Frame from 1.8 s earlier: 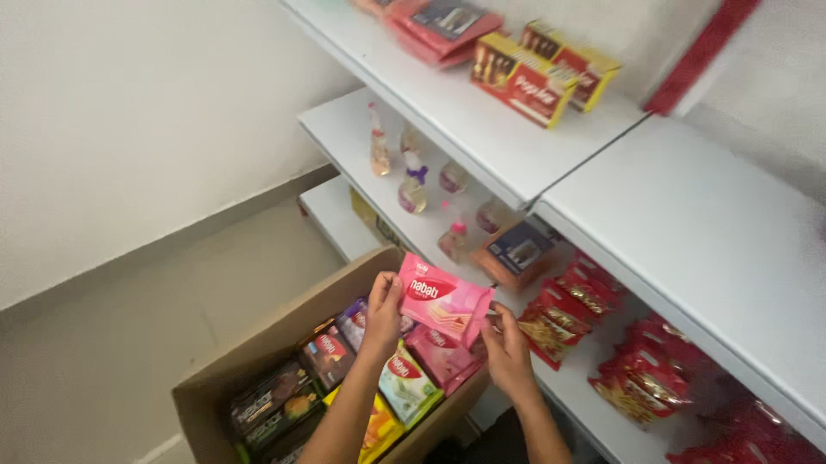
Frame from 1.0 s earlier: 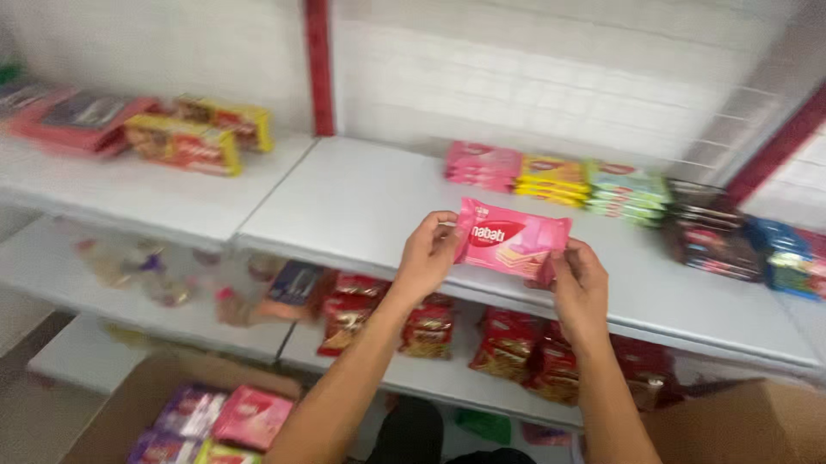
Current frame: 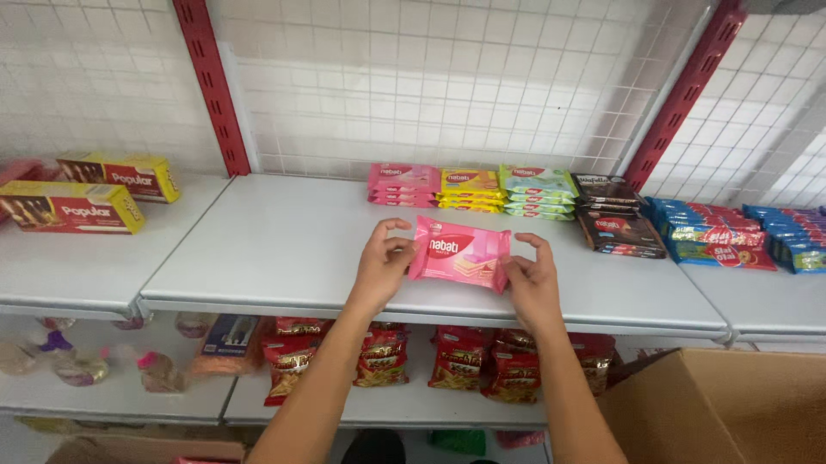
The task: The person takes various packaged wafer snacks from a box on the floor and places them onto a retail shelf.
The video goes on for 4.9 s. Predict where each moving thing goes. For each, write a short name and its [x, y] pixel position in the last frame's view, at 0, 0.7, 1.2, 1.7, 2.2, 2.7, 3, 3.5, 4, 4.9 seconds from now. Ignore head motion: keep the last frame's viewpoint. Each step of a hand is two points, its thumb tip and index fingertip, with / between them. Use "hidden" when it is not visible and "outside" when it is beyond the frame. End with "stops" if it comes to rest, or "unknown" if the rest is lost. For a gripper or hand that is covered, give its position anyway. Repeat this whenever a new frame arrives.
pink Nabati wafer packet: [460, 253] [459, 253] [461, 252] [465, 250] [471, 258] [462, 243] [439, 205] [405, 158] [405, 169] [399, 175]
left hand: [415, 246]/[410, 229] [414, 247]/[421, 252] [414, 245]/[420, 249] [415, 248]/[422, 229] [423, 267]/[423, 261] [422, 259]/[420, 241] [396, 223]/[395, 197] [372, 168]/[373, 155] [370, 178]/[379, 166] [186, 349]/[191, 338]
right hand: [506, 259]/[515, 238] [505, 260]/[498, 270] [502, 259]/[494, 267] [498, 276]/[505, 250] [498, 275]/[524, 276] [494, 263]/[506, 257] [470, 226]/[472, 211] [430, 183]/[426, 158] [429, 193]/[433, 183] [252, 359]/[234, 362]

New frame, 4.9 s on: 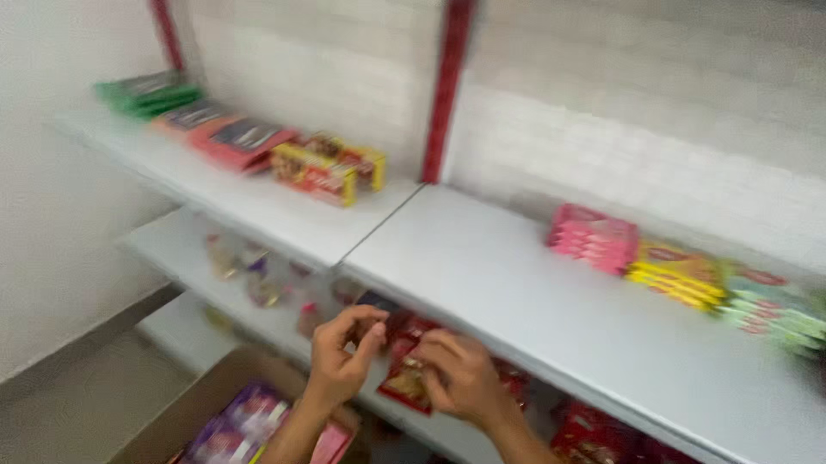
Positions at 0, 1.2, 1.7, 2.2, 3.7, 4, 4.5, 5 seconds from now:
yellow Nabati wafer packet: hidden outside outside outside [660, 358] [663, 364] [669, 359] [670, 359]
left hand: [379, 326]/[384, 318] outside outside [172, 454]/outside [600, 324]/[604, 309] [606, 329]/[609, 312] [604, 330]/[605, 331] [603, 328]/[605, 329]
right hand: [426, 361]/[412, 357] [302, 458]/[295, 460] [299, 462]/[292, 463] [283, 452]/[282, 441] [726, 389]/[720, 374] [734, 401]/[753, 373] [728, 396]/[708, 394] [724, 393]/[705, 395]

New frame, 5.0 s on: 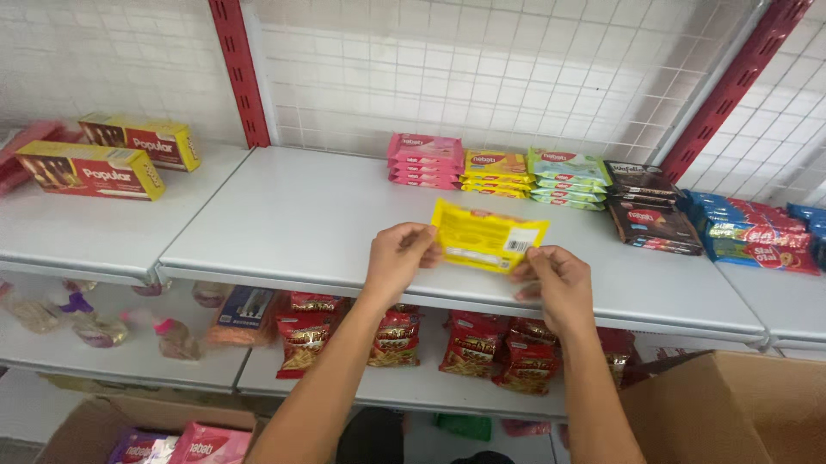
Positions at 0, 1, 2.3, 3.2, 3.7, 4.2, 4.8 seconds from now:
yellow Nabati wafer packet: [487, 238] [504, 225] [497, 155] stops
left hand: [435, 232]/[439, 233] [463, 228]/[463, 203] [478, 175]/[479, 159] [266, 340]/[276, 329] outside outside outside
right hand: [532, 251]/[522, 259] [511, 268]/[549, 224] [511, 179]/[521, 161] [298, 360]/[292, 362] outside outside outside

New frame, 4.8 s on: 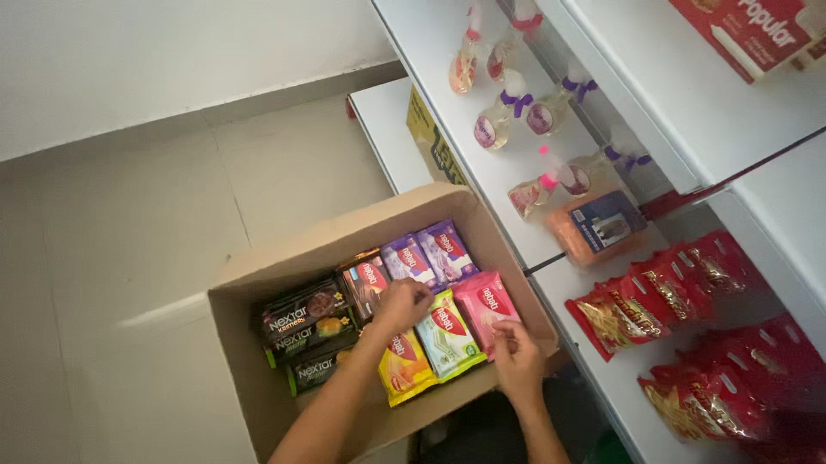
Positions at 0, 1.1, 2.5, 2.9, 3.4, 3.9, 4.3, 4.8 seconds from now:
green Nabati wafer packet: [448, 335] [741, 389] outside outside outside outside outside outside
left hand: [429, 300]/[433, 301] [664, 311]/[667, 315] outside outside outside outside outside outside
right hand: [499, 333]/[494, 329] [815, 453]/[824, 421] outside outside outside outside outside outside

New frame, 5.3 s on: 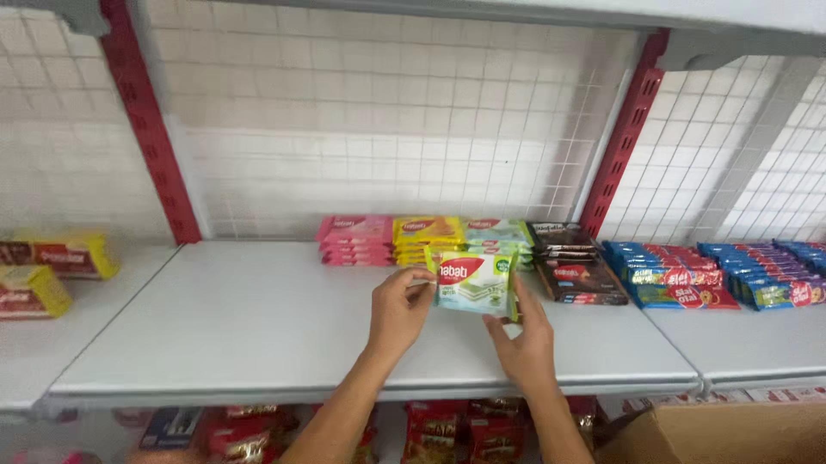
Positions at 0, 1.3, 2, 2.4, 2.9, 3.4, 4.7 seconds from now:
green Nabati wafer packet: [472, 282] [490, 218] [486, 224] stops
left hand: [430, 284]/[435, 279] [464, 225]/[469, 207] [332, 357]/[339, 346] outside outside outside outside
right hand: [488, 316]/[515, 270] [512, 233]/[509, 223] [400, 338]/[380, 339] outside outside outside outside

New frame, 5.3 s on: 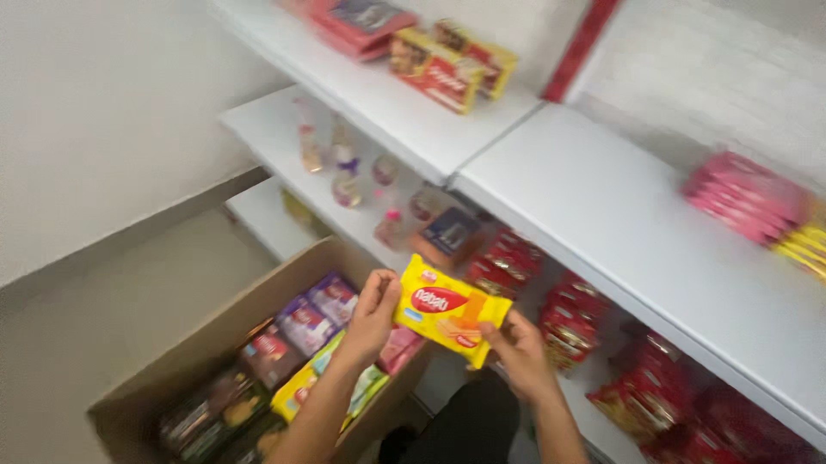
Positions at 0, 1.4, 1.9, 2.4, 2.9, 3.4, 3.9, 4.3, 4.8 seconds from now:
yellow Nabati wafer packet: [449, 311] [820, 360] outside [799, 355] [808, 363] [819, 374] [805, 348] outside outside
left hand: [398, 283]/[399, 287] [795, 320]/[805, 319] [799, 330]/[812, 323] [782, 318]/[782, 325] [796, 317]/[814, 318] [799, 350]/[784, 351] [796, 320]/[787, 317] outside outside
right hand: [481, 326]/[480, 311] outside outside outside outside outside outside outside outside

